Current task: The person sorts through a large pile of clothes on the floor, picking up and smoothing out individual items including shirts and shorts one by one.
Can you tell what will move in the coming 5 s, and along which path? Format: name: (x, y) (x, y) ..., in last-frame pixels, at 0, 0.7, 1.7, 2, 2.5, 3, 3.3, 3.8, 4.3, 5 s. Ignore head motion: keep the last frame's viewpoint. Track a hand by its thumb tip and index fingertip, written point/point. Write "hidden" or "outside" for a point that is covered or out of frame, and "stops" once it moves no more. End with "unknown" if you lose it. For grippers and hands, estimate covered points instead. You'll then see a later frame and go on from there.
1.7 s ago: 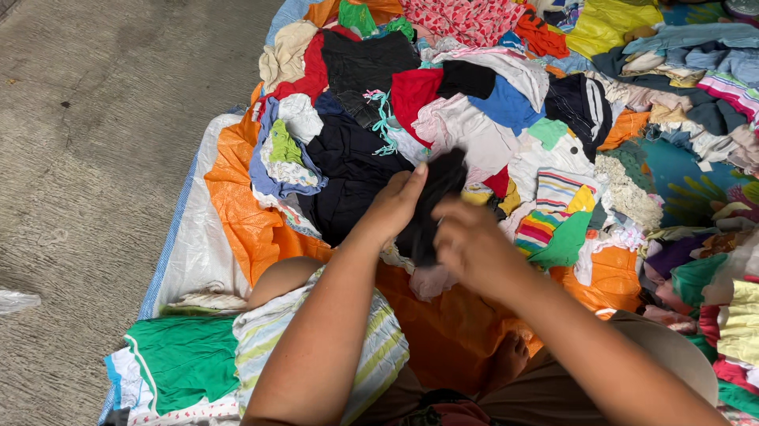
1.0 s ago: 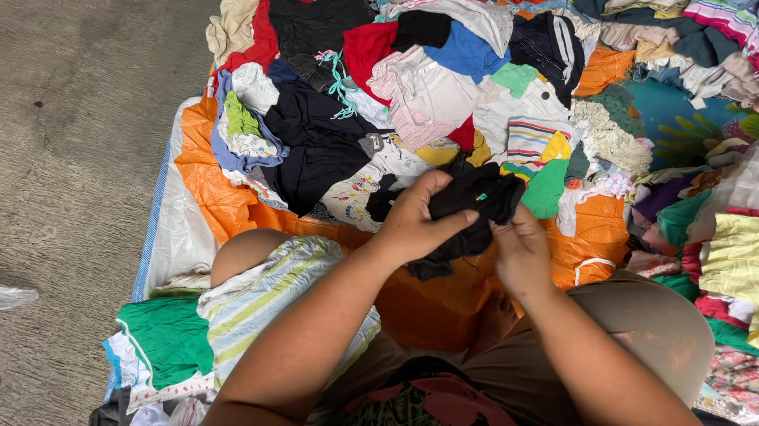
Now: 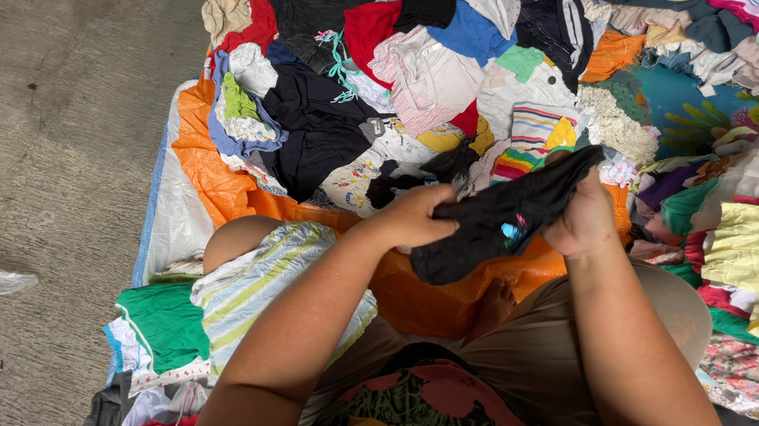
small black shorts: (498, 219) (436, 260) (476, 222) (441, 195) (487, 196) (623, 256) (620, 332) (616, 324) (539, 340) (539, 340)
left hand: (457, 230)/(456, 222) (449, 290)/(468, 267) (394, 186)/(374, 195) (382, 163)/(359, 176) (425, 193)/(411, 185) (504, 345)/(523, 300) (563, 378)/(542, 368) (614, 390)/(611, 276) (447, 207)/(428, 142) (320, 173)/(303, 157)
right hand: (567, 163)/(551, 167) (470, 278)/(438, 234) (621, 250)/(623, 245) (530, 196)/(545, 191) (537, 195)/(550, 167) (705, 372)/(678, 331) (681, 422)/(672, 402) (643, 312)/(669, 278) (545, 288)/(573, 247) (353, 194)/(379, 203)

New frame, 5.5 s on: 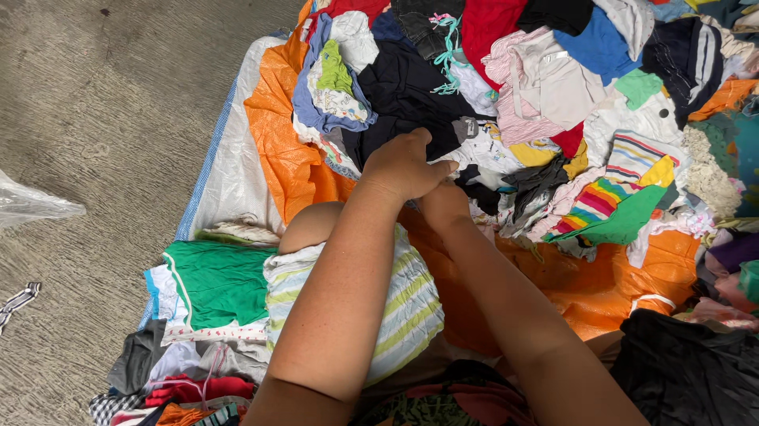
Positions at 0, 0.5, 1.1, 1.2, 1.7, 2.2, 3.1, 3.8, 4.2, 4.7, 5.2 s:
white printed shirt with striped collar: (457, 163) (482, 196) (691, 277) (712, 284) (597, 191) (541, 233) (576, 223) (471, 248) (631, 248) (688, 243) (647, 267)
left hand: (451, 167)/(426, 142) (485, 209)/(488, 158) (518, 227)/(529, 194) (504, 208)/(527, 174) (476, 150)/(465, 101) (535, 184)/(544, 140) (491, 200)/(502, 188) (487, 152)/(496, 157) (491, 157)/(540, 225) (539, 200)/(544, 193) (543, 197)/(542, 184)
right hand: (419, 193)/(427, 197) (512, 186)/(493, 186) unknown

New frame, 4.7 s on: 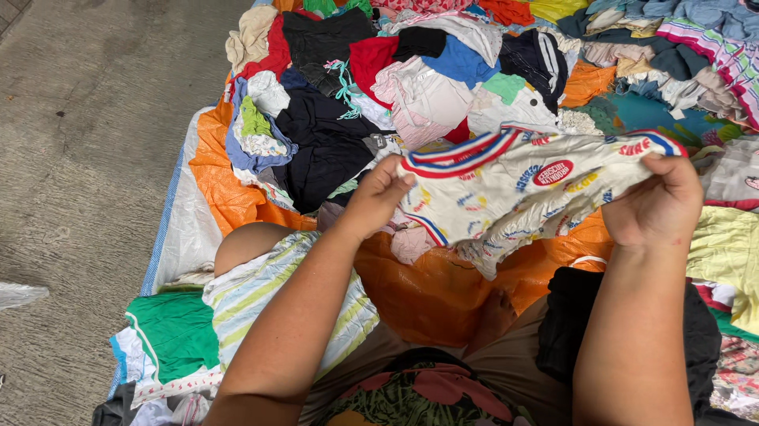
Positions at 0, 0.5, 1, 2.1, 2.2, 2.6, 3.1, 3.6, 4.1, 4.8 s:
white printed shirt with striped collar: (522, 189) (496, 215) (433, 234) (434, 225) (433, 225) (419, 217) (471, 208) (426, 151) (427, 152) (476, 134)
left hand: (416, 186)/(421, 180) (411, 180)/(407, 170) (419, 204)/(407, 183) (403, 191)/(386, 178) (402, 190)/(384, 177) (377, 163)/(352, 160) (345, 202)/(354, 179) (376, 109)/(353, 101) (381, 175)/(371, 174) (227, 76)/(242, 67)
right hand: (646, 168)/(647, 160) (627, 209)/(628, 195) (436, 249)/(431, 215) (479, 182)/(486, 205) (478, 183)/(486, 205) (465, 234)/(480, 202) (618, 199)/(597, 176) (499, 133)/(518, 125) (478, 180)/(489, 182) (717, 67)/(689, 74)

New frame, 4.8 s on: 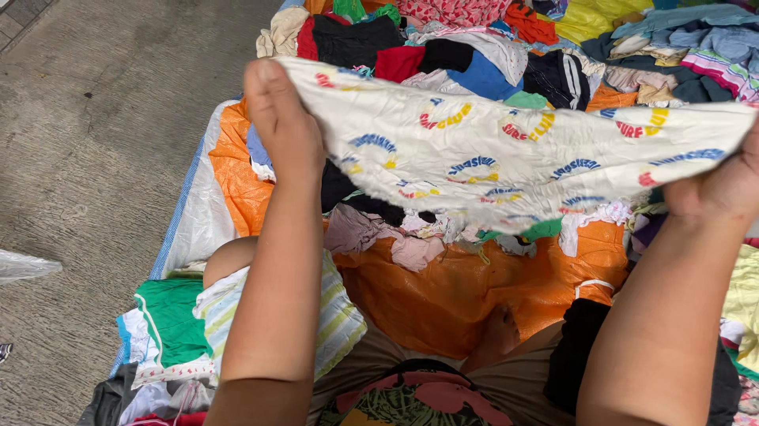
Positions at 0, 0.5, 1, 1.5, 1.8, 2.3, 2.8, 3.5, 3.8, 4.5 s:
white printed shirt with striped collar: (498, 154) (449, 255) (383, 232) (307, 317) (332, 308) (326, 301) (304, 291) stops
navy shorts: (338, 189) (338, 189) (338, 189) (338, 189) (338, 189) (338, 189) (338, 189) (291, 119) (329, 121) (439, 112)
left hand: (267, 81)/(281, 72) (444, 149)/(447, 153) (391, 259)/(362, 204) (299, 325)/(257, 288) (278, 309)/(233, 274) (289, 277)/(254, 249) (230, 266)/(218, 246) (398, 178)/(381, 157) (412, 170)/(414, 204) (478, 238)/(459, 208)
right hand: (745, 110)/(716, 114) (473, 156)/(480, 171) (354, 138)/(354, 129) (304, 314)/(291, 264) (406, 246)/(415, 231) (371, 268)/(373, 251) (380, 226)/(380, 214) (402, 152)/(397, 144) (445, 151)/(441, 142) (564, 159)/(559, 141)

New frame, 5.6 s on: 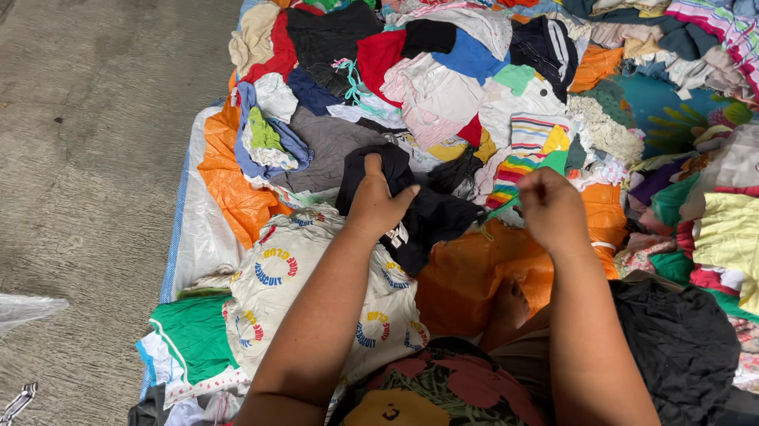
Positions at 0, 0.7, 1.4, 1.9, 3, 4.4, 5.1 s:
navy shorts: (409, 207) (469, 212) (480, 192) (444, 204) (438, 224) (438, 215) (437, 231)
left hand: (415, 192)/(381, 162) (471, 259)/(464, 214) (458, 195)/(456, 189) (440, 198)/(453, 185) (424, 216)/(444, 190) (443, 226)/(443, 210) (445, 229)/(448, 226)
right hand: (519, 204)/(516, 196) (496, 175)/(487, 170) (542, 176)/(545, 160) (472, 217)/(482, 187) (455, 220)/(447, 221) (445, 216)/(457, 221) (464, 233)/(461, 238)

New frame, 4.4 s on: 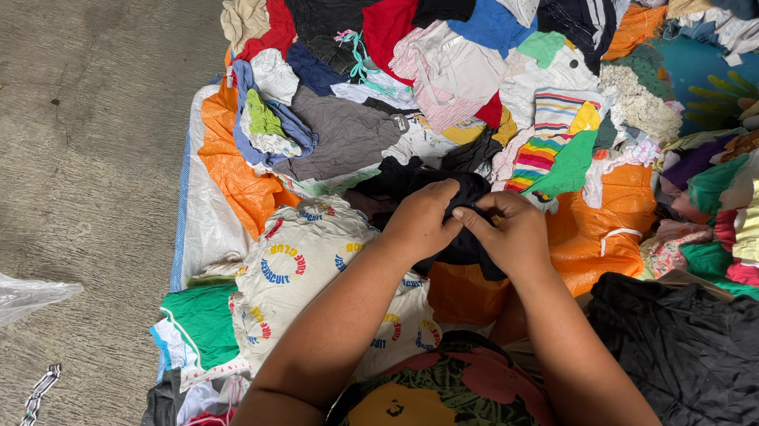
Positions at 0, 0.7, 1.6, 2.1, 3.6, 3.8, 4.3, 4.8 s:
navy shorts: (457, 219) (455, 234) (471, 212) (467, 222) outside outside (688, 348) (717, 349)
left hand: (460, 221)/(460, 203) (461, 223)/(464, 220) (471, 264)/(461, 257) (475, 226)/(469, 222) (555, 201)/(644, 172) (579, 295)/(639, 314) (597, 369)/(554, 338) (688, 342)/(687, 289)
right hand: (462, 211)/(474, 215) (482, 229)/(479, 233) (531, 194)/(530, 198) (493, 201)/(493, 202) outside outside outside/(757, 397) outside

